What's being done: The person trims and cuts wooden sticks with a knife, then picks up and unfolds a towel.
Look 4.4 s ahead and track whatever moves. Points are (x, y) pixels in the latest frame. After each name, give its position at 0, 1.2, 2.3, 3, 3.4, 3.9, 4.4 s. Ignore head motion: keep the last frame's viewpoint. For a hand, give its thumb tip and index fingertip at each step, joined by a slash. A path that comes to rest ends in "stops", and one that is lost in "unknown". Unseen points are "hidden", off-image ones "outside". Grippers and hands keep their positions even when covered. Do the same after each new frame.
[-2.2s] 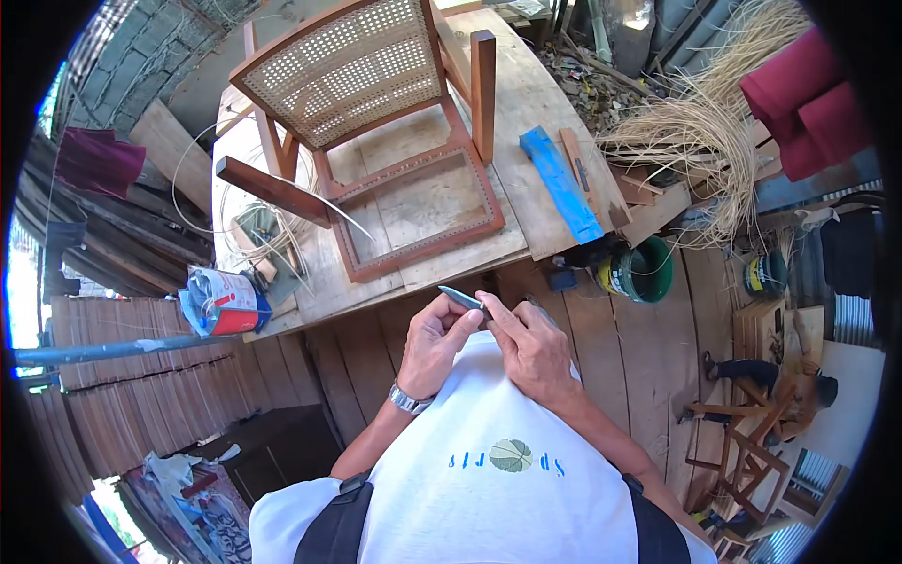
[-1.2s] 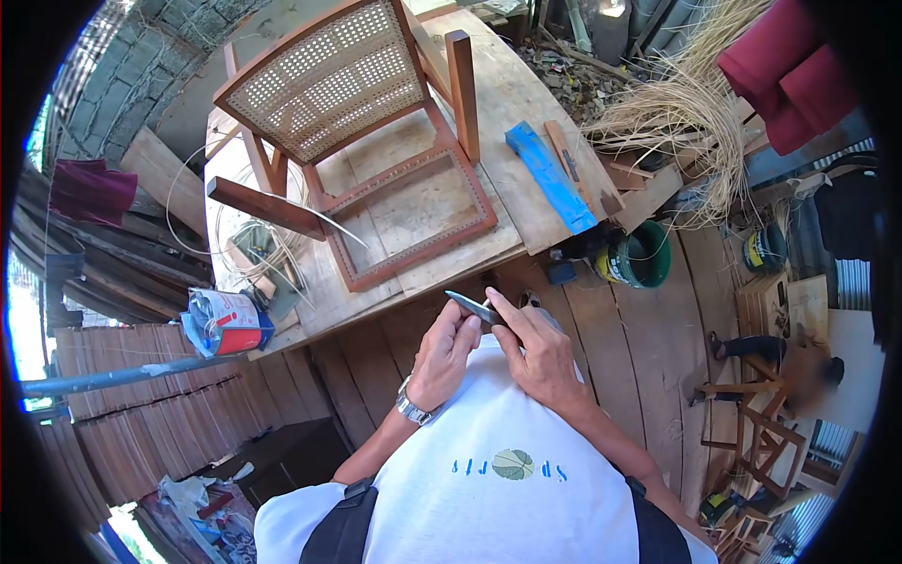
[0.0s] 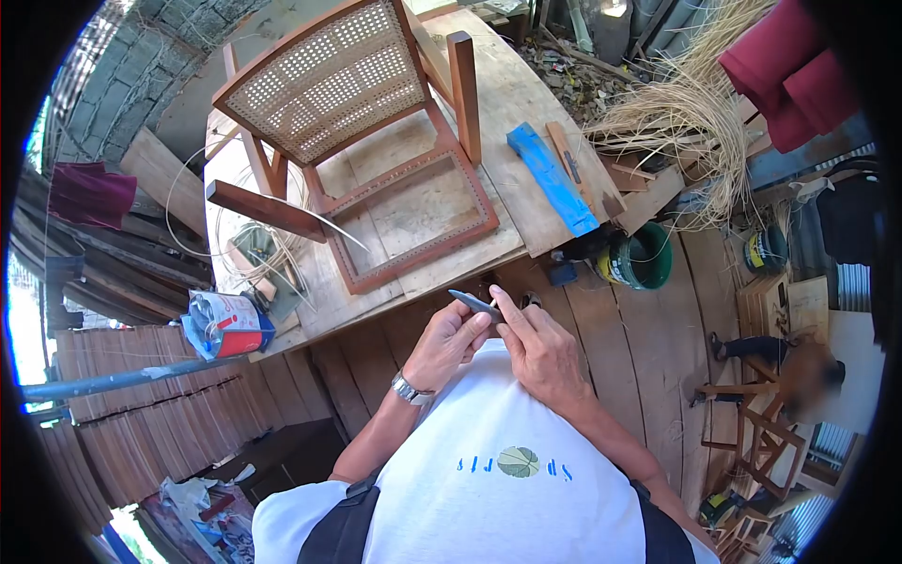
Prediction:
small knife with wooden handle: (478, 305) (439, 308) (426, 310) (408, 319) (410, 320) (413, 323) (413, 327)
thin pale wooden stick: (486, 307) (449, 311) (431, 312) (417, 323) (416, 314) (423, 319) (422, 324)
left hand: (486, 315)/(488, 321) (450, 319)/(453, 322) (432, 319)/(440, 323) (416, 326)/(428, 339) (413, 326)/(424, 326) (423, 332)/(429, 331) (422, 332)/(429, 336)
right hand: (506, 332)/(499, 290) (471, 330)/(453, 292) (457, 331)/(437, 295) (444, 339)/(418, 308) (441, 338)/(421, 299) (445, 340)/(422, 305) (446, 344)/(423, 311)

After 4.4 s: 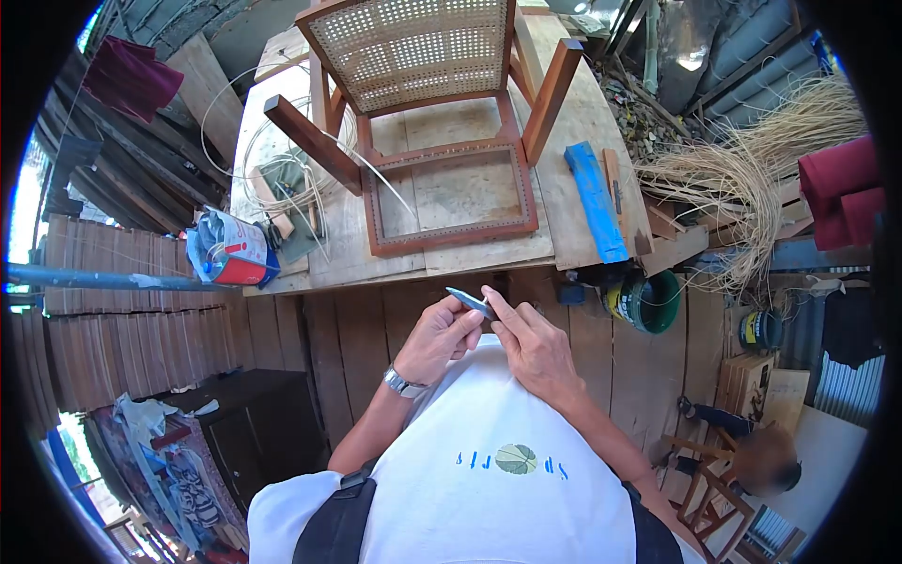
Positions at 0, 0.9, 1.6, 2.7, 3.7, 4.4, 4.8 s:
small knife with wooden handle: (474, 303) (476, 301) (535, 302) (618, 252) (625, 256) (614, 260) (535, 276)
thin pale wooden stick: (481, 303) (483, 301) (496, 317) (497, 299) (505, 317) (501, 303) (452, 298)
left hand: (479, 311)/(483, 317) (477, 309)/(481, 315) (491, 325)/(491, 328) (452, 326)/(449, 324) (417, 364)/(439, 351) (418, 328)/(436, 320) (386, 339)/(389, 322)
right hand: (500, 329)/(491, 291) (500, 327)/(495, 285) (508, 312)/(507, 316) (595, 249)/(588, 255) (605, 254)/(598, 257) (591, 263)/(585, 265) (549, 295)/(536, 280)

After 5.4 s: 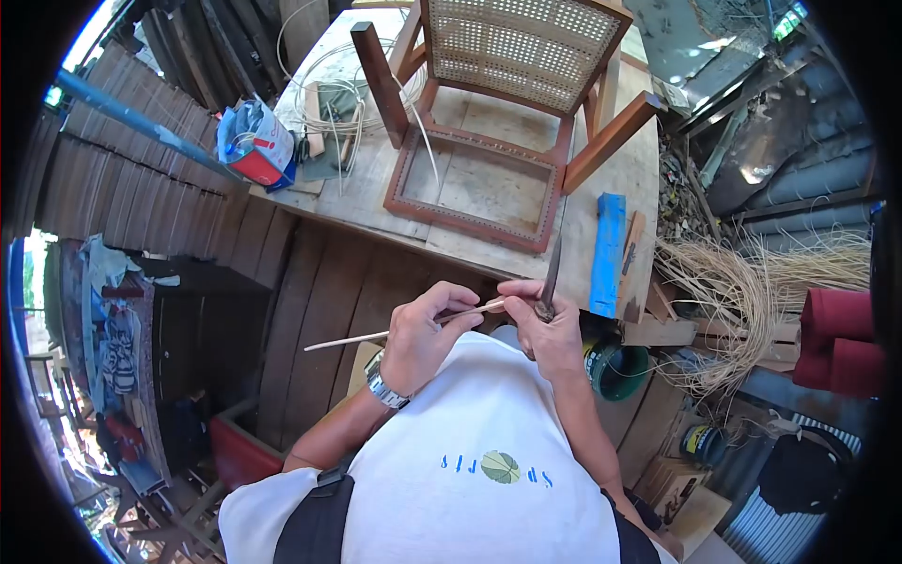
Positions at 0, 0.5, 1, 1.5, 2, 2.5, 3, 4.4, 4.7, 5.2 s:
small knife with wooden handle: (550, 282) (538, 278) (569, 304) (601, 290) (513, 282) (470, 258) (465, 252) (478, 225) (463, 237) (519, 279)
thin pale wooden stick: (409, 330) (465, 309) (497, 312) (485, 317) (445, 276) (440, 266) (438, 268) (414, 271) (393, 280) (424, 248)
left hand: (476, 315)/(471, 301) (485, 312)/(481, 305) (500, 312)/(510, 310) (481, 321)/(484, 315) (447, 279)/(448, 282) (444, 261)/(446, 265) (444, 262)/(441, 263) (431, 263)/(430, 263) (426, 266)/(421, 268) (415, 250)/(419, 261)
right hand: (509, 297)/(503, 293) (538, 299)/(538, 268) (532, 315)/(542, 289) (559, 295)/(556, 289) (516, 299)/(519, 281) (480, 276)/(473, 255) (478, 273)/(469, 250) (469, 238)/(472, 240) (456, 257)/(467, 256) (488, 292)/(486, 293)

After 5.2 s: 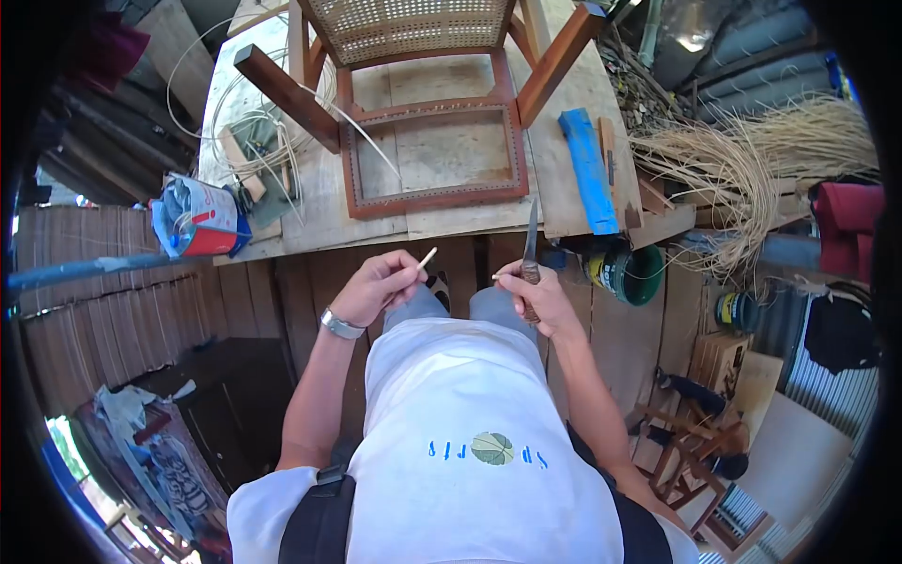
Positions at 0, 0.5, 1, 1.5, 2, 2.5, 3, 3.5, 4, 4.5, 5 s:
small knife with wooden handle: (530, 250) (542, 288) (560, 265) (534, 269) (474, 293) (461, 292) (462, 296) (464, 292) (473, 291) (469, 290) (481, 279)
thin pale wooden stick: (421, 264) (478, 291) (462, 288) (479, 285) (473, 288) (466, 294) (470, 296) (472, 297) (477, 294) stops
left hand: (413, 270)/(422, 279) (468, 295)/(480, 301) (442, 296)/(444, 302) (479, 296)/(487, 288) (466, 302)/(484, 288) (466, 304)/(472, 307) (467, 311)/(472, 306) (465, 307)/(470, 312) (473, 306)/(480, 308) (476, 302)/(479, 303) (474, 291)/(482, 299)
right hand: (504, 277)/(501, 277) (495, 307)/(498, 289) (512, 272)/(519, 272) (502, 290)/(505, 275) (494, 321)/(506, 275) (488, 325)/(487, 285) (484, 325)/(487, 283) (488, 322)/(490, 282) (495, 322)/(500, 281) (492, 322)/(494, 281) (502, 309)/(510, 265)

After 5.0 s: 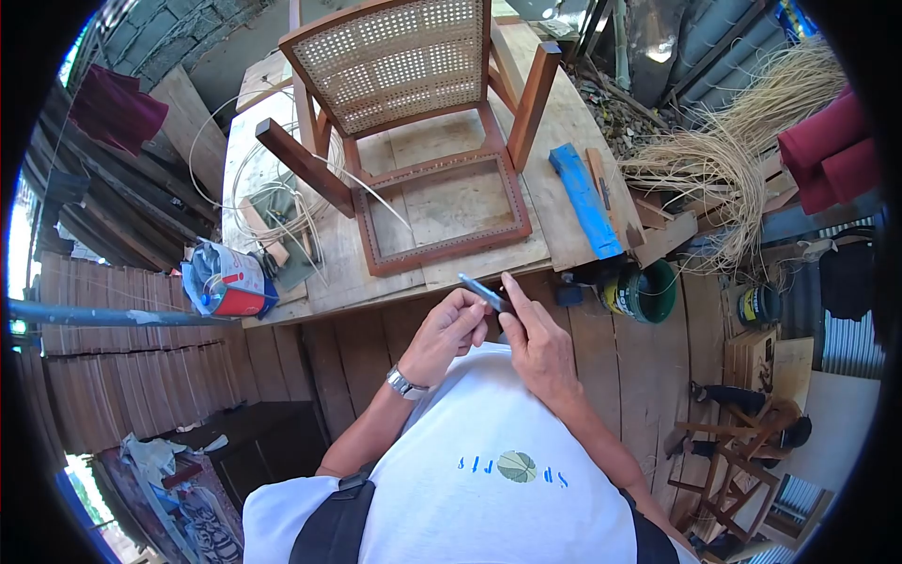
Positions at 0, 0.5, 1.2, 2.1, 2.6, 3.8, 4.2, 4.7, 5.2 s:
right hand: (508, 319)/(508, 278) (501, 327)/(496, 287) (500, 323)/(495, 288) (506, 319)/(504, 284) (497, 323)/(494, 283) (495, 319)/(492, 277) (496, 318)/(491, 285) (496, 319)/(495, 279) (495, 323)/(491, 285)

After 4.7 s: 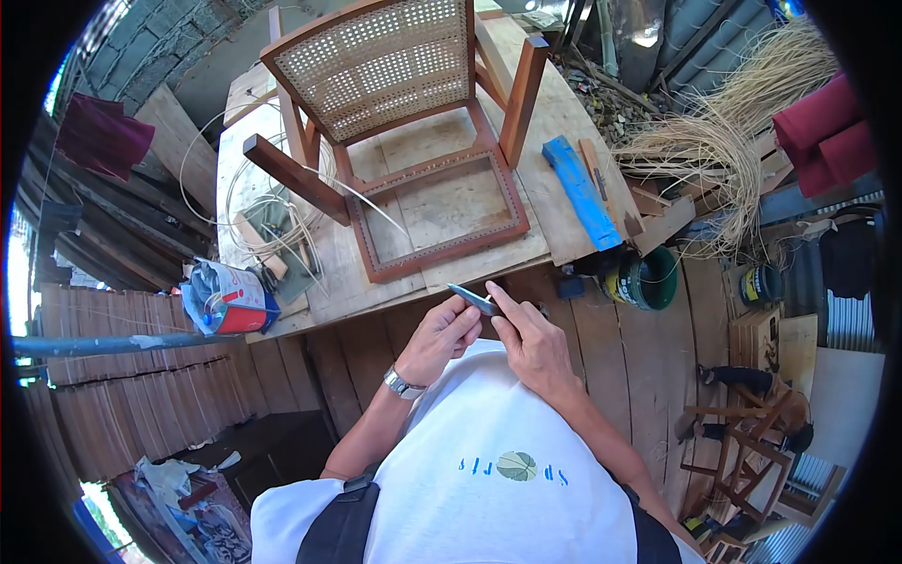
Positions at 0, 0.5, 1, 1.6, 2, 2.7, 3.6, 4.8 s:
small knife with wooden handle: (475, 300) (474, 305) (477, 307) (476, 308) (537, 317) (522, 319) (509, 300) (598, 284)
thin pale wooden stick: (483, 302) (481, 308) (473, 310) (480, 317) (486, 330) (421, 368) (433, 363) (419, 276)
left hand: (474, 310)/(482, 317) (476, 315)/(484, 318) (465, 313)/(476, 318) (474, 324)/(483, 327) (481, 339)/(484, 336) (488, 339)/(486, 333) (479, 323)/(478, 323) (446, 249)/(440, 253)
right hand: (500, 325)/(496, 285) (499, 330)/(492, 292) (501, 330)/(503, 287) (512, 329)/(506, 296) (506, 332)/(504, 308) (497, 335)/(507, 327) (494, 316)/(503, 315) (590, 294)/(592, 299)

